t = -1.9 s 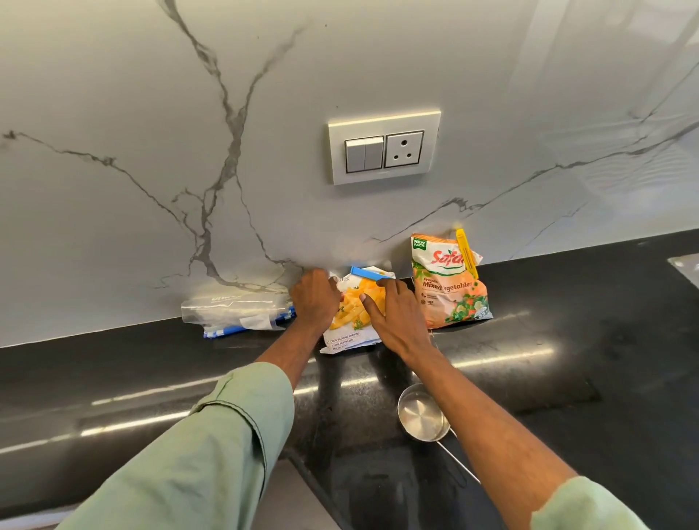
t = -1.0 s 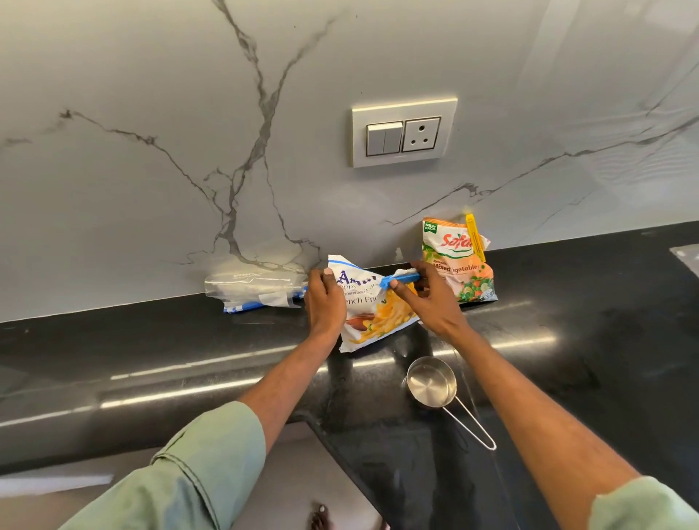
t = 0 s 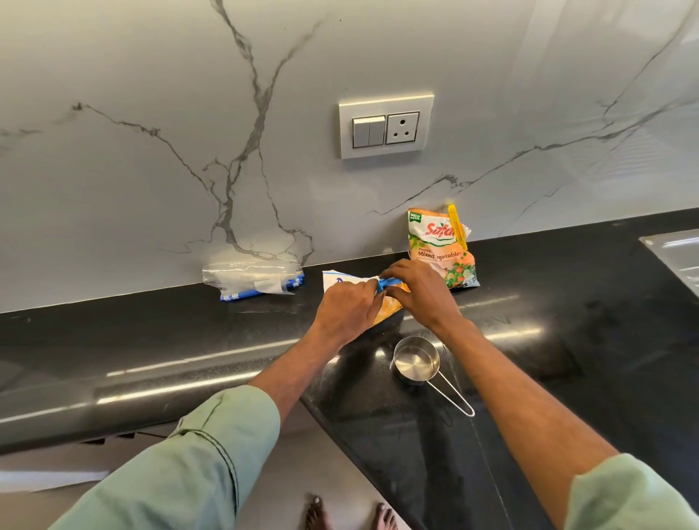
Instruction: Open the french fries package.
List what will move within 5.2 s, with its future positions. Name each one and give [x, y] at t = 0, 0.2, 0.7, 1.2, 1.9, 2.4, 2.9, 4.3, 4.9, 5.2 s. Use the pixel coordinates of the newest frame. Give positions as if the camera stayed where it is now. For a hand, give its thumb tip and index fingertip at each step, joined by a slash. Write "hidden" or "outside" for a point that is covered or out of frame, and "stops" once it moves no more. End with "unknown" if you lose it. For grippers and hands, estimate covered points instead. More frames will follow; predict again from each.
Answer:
Amul french fries package: [369, 298] [372, 299] [369, 296] [378, 300] [375, 299] [355, 301] [351, 297] [360, 289] [367, 289] [367, 292]
blue bag clip: [389, 283] [390, 283] [383, 276] [395, 290] [420, 319] stops
left hand: [381, 297]/[369, 291] [382, 295]/[370, 292] [384, 296]/[373, 274] [383, 292]/[375, 276] [381, 289]/[360, 267] [356, 293]/[345, 266] [303, 272]/[296, 263] [348, 267]/[337, 260] [356, 266]/[347, 261] [349, 269]/[337, 249]
right hand: [387, 286]/[385, 274] [387, 290]/[386, 278] [394, 287]/[393, 268] [410, 285]/[411, 268] [413, 278]/[411, 271] [353, 281]/[359, 276] [352, 292]/[356, 278] [371, 268]/[388, 266] [378, 294]/[400, 267] [376, 297]/[395, 283]

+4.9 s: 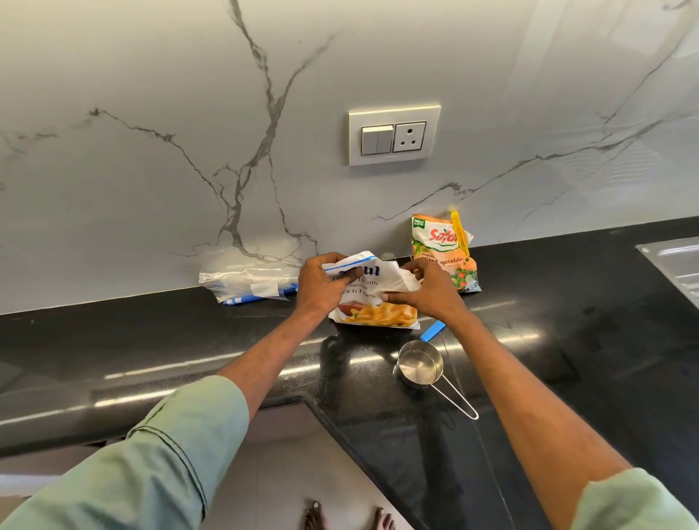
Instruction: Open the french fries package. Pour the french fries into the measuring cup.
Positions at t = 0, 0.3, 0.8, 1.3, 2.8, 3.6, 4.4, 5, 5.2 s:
Amul french fries package: [372, 293] [372, 296] [376, 307] [376, 304] [433, 307] [483, 332] [462, 329] [460, 319] [457, 313]
steel measuring cup: [419, 364] [419, 364] [419, 364] [419, 364] [419, 364] [415, 384] [409, 368] stops
left hand: [362, 270]/[354, 265] [355, 273]/[344, 253] [379, 339]/[345, 282] [374, 315]/[347, 291] [433, 271]/[435, 271] [393, 368]/[388, 387] [421, 325]/[408, 315] [423, 318]/[407, 301] [416, 318]/[402, 302]
right hand: [383, 298]/[405, 271] [382, 301]/[400, 288] [385, 335]/[401, 313] [394, 323]/[404, 307] [457, 324]/[419, 309] [502, 360]/[496, 335] [470, 351]/[484, 328] [466, 339]/[485, 315] [464, 335]/[484, 311]

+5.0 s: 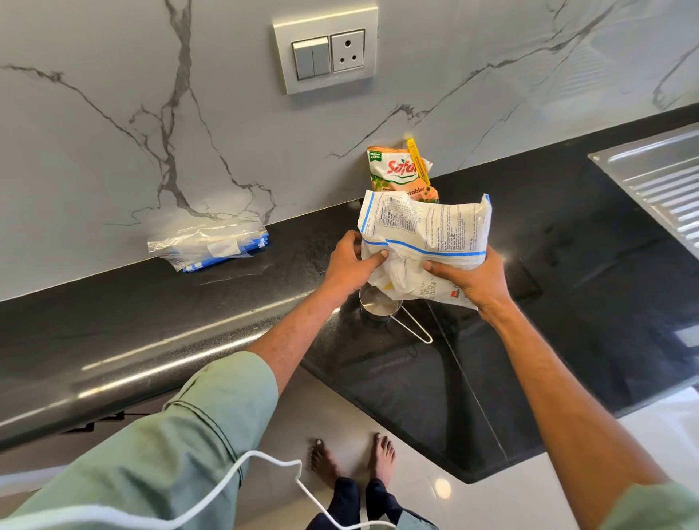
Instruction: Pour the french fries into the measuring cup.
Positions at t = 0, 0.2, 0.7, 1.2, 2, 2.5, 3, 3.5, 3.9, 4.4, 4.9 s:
Amul french fries package: [424, 246] [421, 241] [413, 237] [412, 237] [410, 235] [414, 235] [448, 240] [435, 250] [439, 253] [380, 219] [362, 233]
portion of french fries: hidden [386, 289] [377, 299] stops
left hand: [389, 251]/[371, 237] [382, 252]/[366, 239] [370, 254]/[363, 237] [374, 251]/[361, 237] [367, 250]/[359, 238] [367, 252]/[359, 237] [397, 227]/[392, 219] [403, 221]/[400, 216] [415, 200]/[403, 201] [376, 185]/[371, 181] [347, 194]/[342, 199]
right hand: [432, 264]/[448, 238] [428, 260]/[446, 234] [421, 254]/[444, 227] [421, 253]/[445, 224] [426, 250]/[448, 218] [428, 246]/[451, 218] [464, 247]/[473, 233] [458, 248]/[443, 251] [468, 234]/[432, 248] [419, 297]/[427, 293] [413, 316]/[412, 309]

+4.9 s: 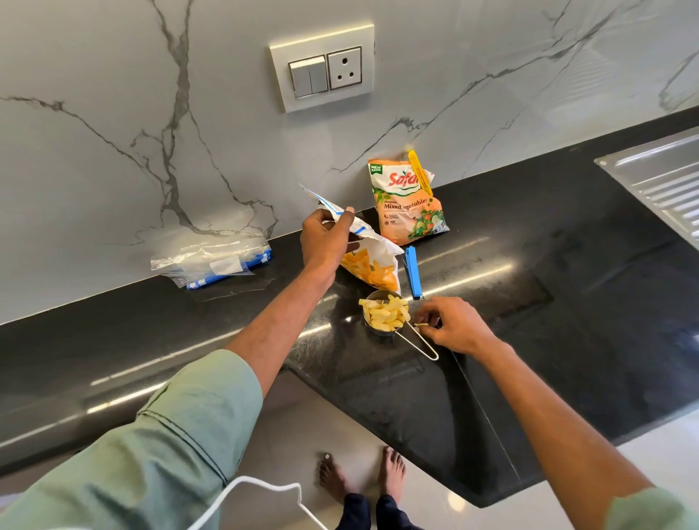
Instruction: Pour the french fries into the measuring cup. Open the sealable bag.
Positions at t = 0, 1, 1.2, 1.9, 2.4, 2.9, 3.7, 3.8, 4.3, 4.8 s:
Amul french fries package: [365, 248] [366, 247] [363, 248] [369, 243] [375, 224] [373, 205] stops
clear sealable bag with blue zip: [211, 259] [211, 259] [211, 259] [211, 259] [211, 259] [211, 259] [188, 272] [188, 271] [187, 266] [178, 250]
single french fry piece: [421, 325] [389, 291] [400, 293] [403, 343] stops
left hand: [348, 209]/[343, 214] [346, 211]/[341, 217] [345, 213]/[340, 218] [356, 209]/[347, 212] [365, 178]/[365, 194] [297, 251]/[277, 238] [188, 303]/[167, 250] [200, 296]/[177, 243] [187, 279]/[183, 252] [154, 246]/[159, 225]
right hand: [418, 330]/[418, 323] [389, 295]/[393, 283] [398, 294]/[400, 281] [371, 268]/[409, 234] [383, 226]/[412, 206] [392, 220]/[430, 211] [282, 270]/[290, 247] [259, 275]/[264, 251] [225, 294]/[229, 263] [198, 319]/[181, 268]

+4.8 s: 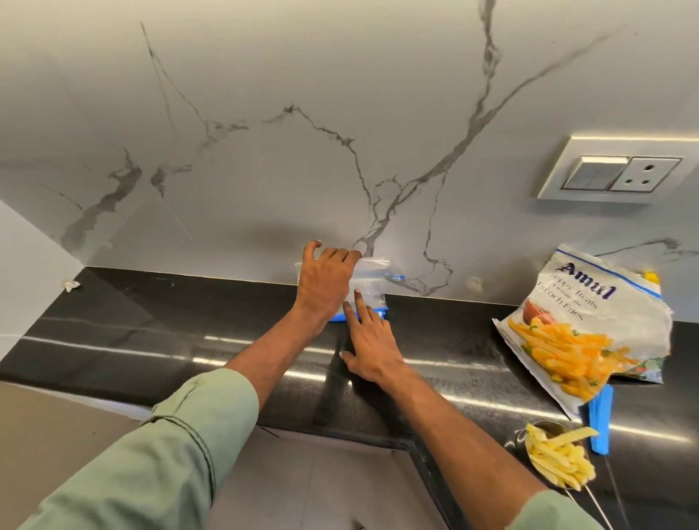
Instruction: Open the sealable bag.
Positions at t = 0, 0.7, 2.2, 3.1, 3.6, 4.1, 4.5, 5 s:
clear sealable bag with blue zip: [349, 279] [377, 275] [537, 376] [523, 341] [540, 366] [553, 358] [570, 372] [550, 375]
left hand: [338, 271]/[351, 255] [341, 248]/[349, 254] [585, 322]/[572, 313] [509, 256]/[494, 256] [558, 352]/[544, 347] [550, 363]/[551, 358] [587, 398]/[576, 384] [545, 376]/[533, 362]
right hand: [341, 352]/[347, 297] [388, 306]/[391, 293] [590, 337]/[589, 322] [611, 374]/[617, 375] [566, 398]/[573, 384] [560, 408]/[571, 395] [579, 367]/[567, 368] [560, 374]/[557, 363]

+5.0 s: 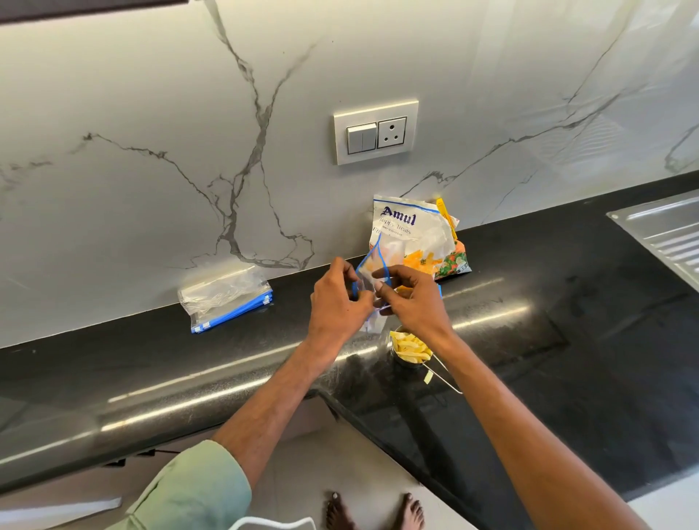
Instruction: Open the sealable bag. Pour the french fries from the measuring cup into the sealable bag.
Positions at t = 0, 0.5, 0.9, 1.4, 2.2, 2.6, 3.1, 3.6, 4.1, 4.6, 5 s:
steel measuring cup: [411, 349] [411, 349] [411, 349] [411, 349] [416, 346] [420, 318] [421, 294] [436, 288] [433, 294] [432, 309] [432, 313]
clear sealable bag with blue zip: [374, 286] [368, 301] [367, 310] [365, 329] [373, 348] [371, 342] [404, 345] [412, 340] [401, 336] [395, 326] [379, 312]
portion of french fries: [411, 346] [411, 346] [411, 346] [411, 346] [417, 343] [421, 316] [423, 293] [437, 288] [434, 294] [434, 308] [433, 313]
left hand: [370, 288]/[357, 281] [345, 294]/[348, 266] [369, 315]/[363, 276] [364, 327]/[361, 293] [375, 349]/[373, 318] [376, 337]/[377, 307] [391, 324]/[392, 314] [405, 316]/[399, 303] [411, 314]/[400, 294] [402, 292]/[400, 285] [413, 305]/[416, 292]
right hand: [378, 283]/[375, 276] [394, 281]/[396, 269] [381, 301]/[384, 277] [411, 311]/[425, 294] [441, 358]/[429, 364] [449, 332]/[435, 338] [456, 312]/[437, 323] [472, 306]/[452, 316] [464, 312]/[443, 320] [463, 326]/[445, 333] [453, 328]/[441, 339]

